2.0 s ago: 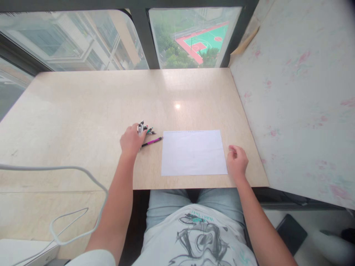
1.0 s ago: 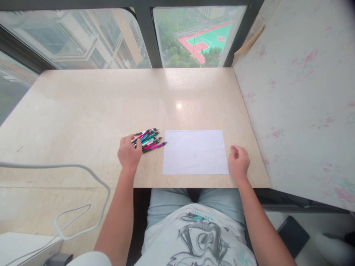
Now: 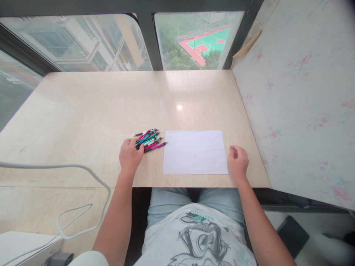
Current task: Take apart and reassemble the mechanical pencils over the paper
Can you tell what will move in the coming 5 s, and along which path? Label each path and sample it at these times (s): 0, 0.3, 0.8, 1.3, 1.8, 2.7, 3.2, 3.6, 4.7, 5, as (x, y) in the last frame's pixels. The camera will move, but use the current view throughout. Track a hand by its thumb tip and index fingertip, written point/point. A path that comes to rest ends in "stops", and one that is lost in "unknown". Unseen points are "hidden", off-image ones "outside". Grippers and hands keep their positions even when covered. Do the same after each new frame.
purple mechanical pencil barrel: (160, 145) (160, 145) (157, 145) (172, 143) (181, 134) (186, 148) (194, 151) (196, 153) (193, 161) (192, 161)
black pencil grip with metal tip: (148, 151) (148, 151) (148, 153) (175, 158) (184, 147) (201, 149) (206, 151) (209, 153) (207, 163) (205, 163)
left hand: (142, 145)/(139, 139) (151, 153)/(149, 148) (148, 153)/(148, 151) (175, 154)/(174, 151) (184, 150)/(183, 148) (197, 157)/(195, 155) (191, 155)/(191, 152) (190, 153)/(192, 153) (187, 156)/(189, 157) (185, 156)/(188, 158)
right hand: (232, 154)/(230, 148) (233, 154)/(230, 148) (233, 154)/(230, 148) (233, 154)/(230, 148) (232, 154)/(229, 148) (215, 154)/(210, 153) (210, 152)/(207, 153) (213, 150)/(207, 152) (212, 157)/(207, 164) (206, 163)/(206, 159)

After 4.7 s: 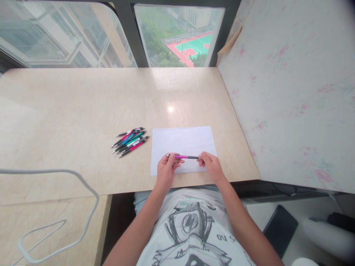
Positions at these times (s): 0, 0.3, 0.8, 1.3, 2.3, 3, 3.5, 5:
purple mechanical pencil barrel: (178, 157) (177, 157) (177, 157) (176, 158) (177, 157) (177, 159) (177, 158) (172, 153)
black pencil grip with metal tip: (194, 157) (192, 158) (192, 157) (192, 158) (193, 157) (194, 158) (197, 157) (200, 151)
right hand: (201, 153)/(197, 161) (196, 160)/(196, 156) (196, 160)/(196, 155) (197, 159)/(196, 154) (198, 159)/(197, 157) (202, 159)/(199, 157) (206, 159)/(204, 157) (205, 153)/(205, 151)

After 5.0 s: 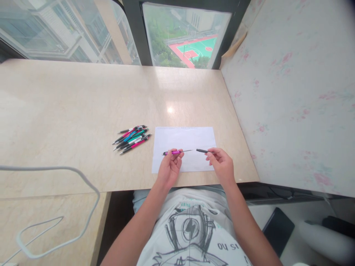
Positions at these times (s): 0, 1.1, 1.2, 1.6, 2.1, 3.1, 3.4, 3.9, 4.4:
black pencil grip with metal tip: (202, 151) (205, 146) (205, 146) (206, 133) (203, 135) stops
left hand: (172, 150)/(175, 151) (172, 147)/(175, 148) (173, 147)/(176, 149) (175, 148)/(179, 149) (175, 148)/(179, 149) (176, 148)/(179, 149) (176, 148)/(179, 149) (180, 152)/(181, 151) (180, 153)/(182, 152)
right hand: (208, 153)/(207, 152) (209, 151)/(208, 151) (209, 150)/(208, 151) (208, 139)/(208, 139) (207, 140)/(209, 141) (207, 144)/(205, 143) (199, 156)/(197, 154) (196, 156)/(195, 156) (195, 157)/(193, 158)

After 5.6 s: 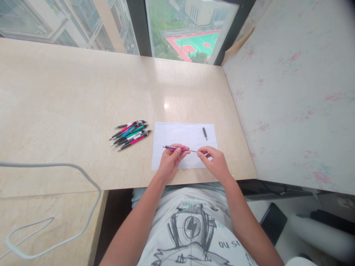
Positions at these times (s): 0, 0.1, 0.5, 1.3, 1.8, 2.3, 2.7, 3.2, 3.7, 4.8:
purple mechanical pencil barrel: (175, 148) (174, 148) (173, 146) (173, 147) (174, 147) (177, 149) (178, 150) (175, 147) (177, 149) (188, 157)
thin dark pencil lead tube: (194, 151) (193, 151) (190, 148) (190, 148) (191, 148) (194, 152) (195, 153) (204, 142) (203, 132) (201, 133)
left hand: (182, 149)/(183, 148) (181, 148)/(182, 147) (179, 147)/(180, 146) (179, 147)/(180, 146) (180, 147)/(180, 146) (184, 149)/(185, 148) (186, 150)/(186, 149) (181, 148)/(182, 147) (184, 149)/(184, 148) (192, 157)/(198, 153)
right hand: (200, 153)/(198, 155) (200, 154)/(198, 155) (207, 149)/(205, 150) (204, 136)/(203, 137) (207, 138)/(205, 139) (199, 147)/(194, 151) (198, 155)/(194, 155) (212, 150)/(209, 150) (206, 141)/(204, 139) (192, 155)/(190, 150)

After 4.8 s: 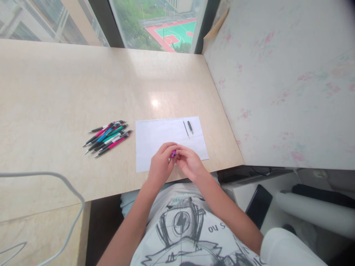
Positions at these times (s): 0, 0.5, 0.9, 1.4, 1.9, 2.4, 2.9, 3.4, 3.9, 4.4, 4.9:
purple mechanical pencil barrel: (172, 155) (169, 152) (167, 151) (165, 148) (166, 146) (167, 146) (161, 145) (163, 147) (164, 147) (166, 147) (167, 147)
left hand: (177, 155)/(182, 150) (176, 151)/(178, 148) (174, 151)/(172, 147) (172, 149)/(167, 143) (171, 147)/(163, 139) (171, 147)/(163, 137) (162, 146)/(162, 139) (166, 149)/(165, 146) (169, 149)/(168, 146) stops
right hand: (176, 152)/(174, 148) (174, 151)/(169, 147) (175, 152)/(172, 148) (177, 150)/(174, 149) (174, 151)/(174, 153) (174, 152)/(172, 153) (177, 151)/(178, 153) (180, 149)/(177, 148) (185, 134)/(186, 134) (184, 131)/(185, 130) (187, 142)/(184, 144)

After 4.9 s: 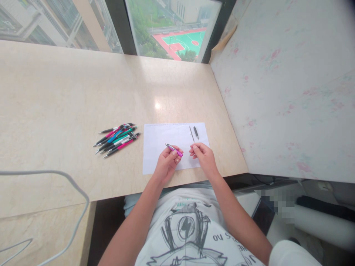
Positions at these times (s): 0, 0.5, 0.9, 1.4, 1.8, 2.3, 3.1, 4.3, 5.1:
purple mechanical pencil barrel: (175, 150) (177, 150) (179, 153) (175, 147) (179, 150) (181, 150) (174, 148) (185, 137) (186, 133)
left hand: (178, 152)/(178, 149) (183, 154)/(181, 151) (184, 156)/(184, 152) (178, 150)/(176, 144) (183, 155)/(176, 143) (185, 155)/(182, 148) (176, 149)/(175, 145) (175, 157)/(176, 156) (169, 154)/(172, 152)
right hand: (194, 146)/(191, 148) (190, 151)/(187, 149) (189, 153)/(187, 150) (189, 152)/(186, 150) (189, 152)/(186, 150) (189, 152)/(186, 150) (190, 154)/(191, 159) (188, 143)/(189, 144) (203, 150)/(199, 149)

